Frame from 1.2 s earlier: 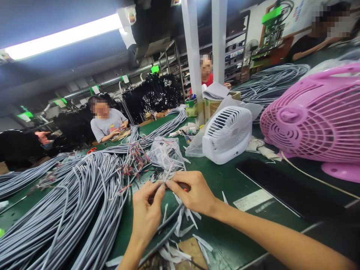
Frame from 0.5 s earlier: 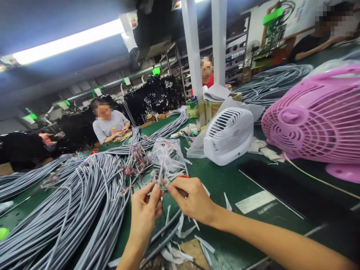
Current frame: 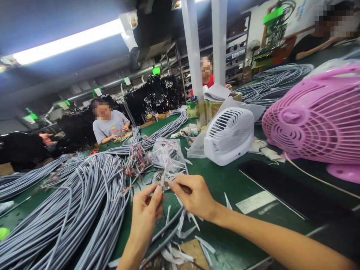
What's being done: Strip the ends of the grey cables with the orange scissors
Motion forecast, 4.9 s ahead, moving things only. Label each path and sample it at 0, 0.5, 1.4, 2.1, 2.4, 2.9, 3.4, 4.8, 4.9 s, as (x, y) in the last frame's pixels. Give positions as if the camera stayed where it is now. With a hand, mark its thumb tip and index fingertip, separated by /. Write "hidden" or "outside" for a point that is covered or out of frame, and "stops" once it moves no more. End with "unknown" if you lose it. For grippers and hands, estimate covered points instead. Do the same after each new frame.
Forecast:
left hand: (167, 186)/(165, 195) (167, 186)/(170, 196) (162, 185)/(165, 206) (167, 184)/(169, 194) (168, 184)/(167, 195) (160, 184)/(163, 184) (169, 190)/(171, 193) (167, 190)/(171, 188) (164, 186)/(167, 184)
right hand: (170, 181)/(175, 197) (171, 182)/(174, 197) (171, 186)/(176, 202) (166, 188)/(167, 188) (166, 188)/(170, 195) (170, 186)/(173, 194) (175, 178)/(177, 183) (172, 190)/(175, 206) (172, 210)/(174, 223)

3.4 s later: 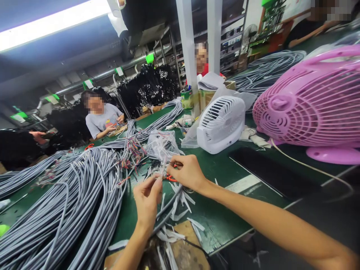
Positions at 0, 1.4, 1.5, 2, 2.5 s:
grey cable with stripped end: (161, 178) (157, 182) (155, 180) (153, 179) (153, 183)
left hand: (162, 178)/(165, 181) (160, 179)/(164, 177) (157, 175)/(161, 173) (155, 174)/(157, 181) (152, 174)/(151, 193)
right hand: (169, 167)/(170, 172) (164, 178)/(168, 192) (164, 196)/(167, 208) (163, 173)/(161, 179) (160, 180)/(161, 187)

